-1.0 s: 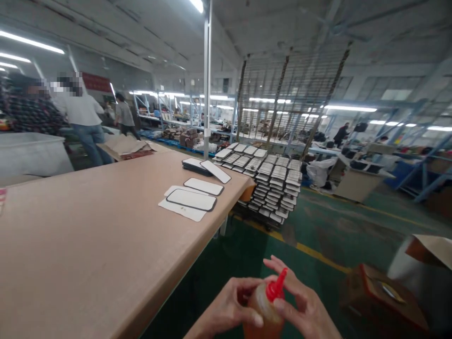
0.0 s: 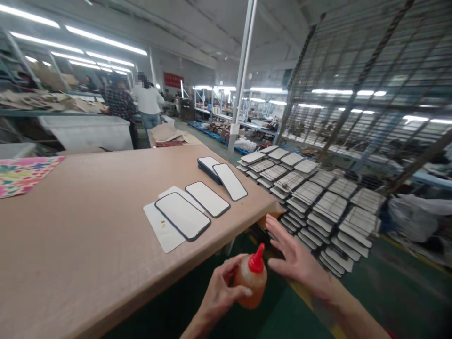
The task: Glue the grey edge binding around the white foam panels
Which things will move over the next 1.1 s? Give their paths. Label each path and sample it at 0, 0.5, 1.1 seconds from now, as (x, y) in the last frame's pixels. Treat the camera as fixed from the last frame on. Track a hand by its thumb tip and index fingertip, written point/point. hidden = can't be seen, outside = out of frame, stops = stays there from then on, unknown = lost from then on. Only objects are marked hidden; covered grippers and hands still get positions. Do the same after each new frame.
amber glue bottle with red nozzle: (251, 280) (235, 273) (119, 325)
left hand: (251, 292)/(250, 256) (235, 284)/(224, 253) (120, 338)/(98, 325)
right hand: (272, 253)/(268, 217) (265, 237)/(255, 220) (204, 267)/(206, 245)

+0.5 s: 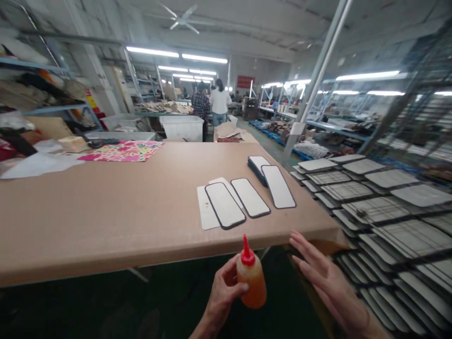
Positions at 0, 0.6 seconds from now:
amber glue bottle with red nozzle: (251, 278) (161, 260)
left hand: (247, 287)/(246, 252) (160, 268)/(153, 252)
right hand: (297, 259)/(291, 236) (225, 255)/(232, 237)

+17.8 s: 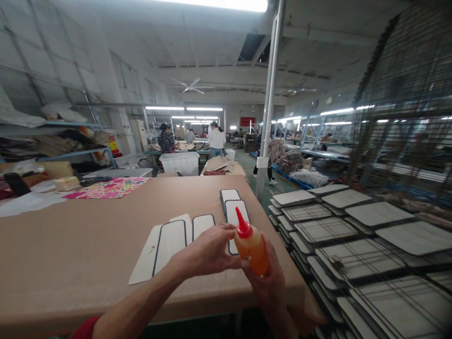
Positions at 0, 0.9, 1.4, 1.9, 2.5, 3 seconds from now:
amber glue bottle with red nozzle: (251, 248) (240, 223) (257, 235) (252, 231) (247, 224) (248, 231)
left hand: (249, 264)/(250, 251) (196, 204)/(217, 190) (202, 196)/(221, 201) (210, 204)/(221, 212) (244, 227)/(246, 204) (245, 227)/(237, 205)
right hand: (245, 259)/(260, 234) (242, 229)/(243, 219) (258, 241)/(258, 231) unknown

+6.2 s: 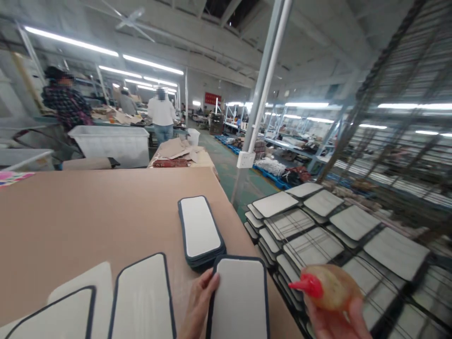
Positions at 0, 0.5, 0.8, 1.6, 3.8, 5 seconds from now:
amber glue bottle with red nozzle: (329, 287) outside outside outside outside outside
white foam panel with grey binding: (239, 303) outside outside hidden outside outside
left hand: (218, 267)/(223, 268) outside outside outside outside outside
right hand: (355, 293)/(329, 278) outside/(427, 320) outside outside/(414, 311) outside/(425, 337) outside

